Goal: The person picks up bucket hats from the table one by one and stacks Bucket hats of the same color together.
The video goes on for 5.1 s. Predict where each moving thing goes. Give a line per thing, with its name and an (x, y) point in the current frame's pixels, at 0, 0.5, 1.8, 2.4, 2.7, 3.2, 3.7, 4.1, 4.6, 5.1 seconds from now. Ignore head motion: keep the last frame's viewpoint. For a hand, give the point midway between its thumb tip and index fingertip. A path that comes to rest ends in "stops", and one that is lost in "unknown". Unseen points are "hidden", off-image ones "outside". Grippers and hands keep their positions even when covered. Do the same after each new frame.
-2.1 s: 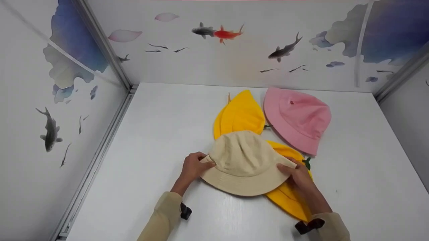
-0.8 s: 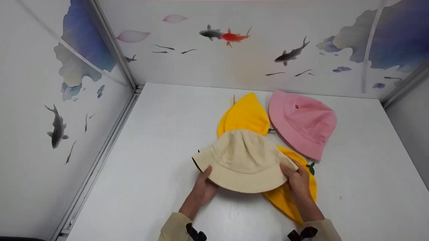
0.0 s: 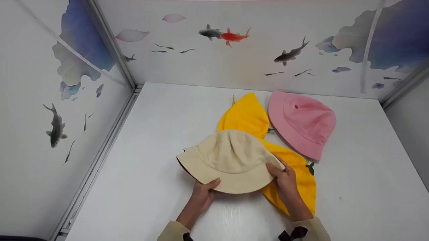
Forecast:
beige bucket hat: (231, 161) (222, 159) (177, 128) (166, 124) (167, 125) (177, 125) (182, 125) stops
yellow bucket hat with green sprout: (295, 179) (295, 179) (295, 179) (295, 179) (295, 179) (288, 176) (283, 175) (287, 167) (293, 163) (284, 164)
left hand: (222, 174) (213, 173) (177, 139) (171, 133) (173, 133) (185, 135) (199, 138) (205, 143) (219, 153) (236, 160)
right hand: (272, 156) (264, 160) (288, 171) (307, 181) (314, 187) (309, 199) (305, 195) (312, 188) (314, 180) (305, 175)

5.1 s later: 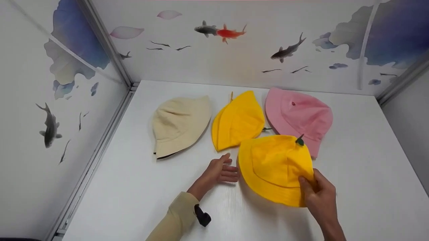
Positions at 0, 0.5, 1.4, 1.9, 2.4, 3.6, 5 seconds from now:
yellow bucket hat with green sprout: (276, 169) (255, 168) (234, 165) (220, 163) (212, 164) (201, 165) (202, 166)
left hand: (233, 158) (229, 153) (211, 159) (197, 160) (187, 160) (176, 162) (177, 162)
right hand: (302, 172) (286, 172) (267, 164) (259, 161) (253, 158) (248, 144) (260, 135)

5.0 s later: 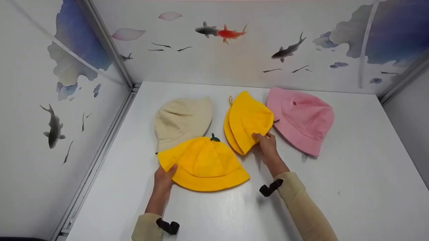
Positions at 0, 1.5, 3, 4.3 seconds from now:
yellow bucket hat with green sprout: (204, 165) (211, 178) stops
yellow bucket hat with sprout and loop: (247, 122) (238, 128) (201, 158) hidden
right hand: (262, 134) (255, 127) (232, 157) unknown

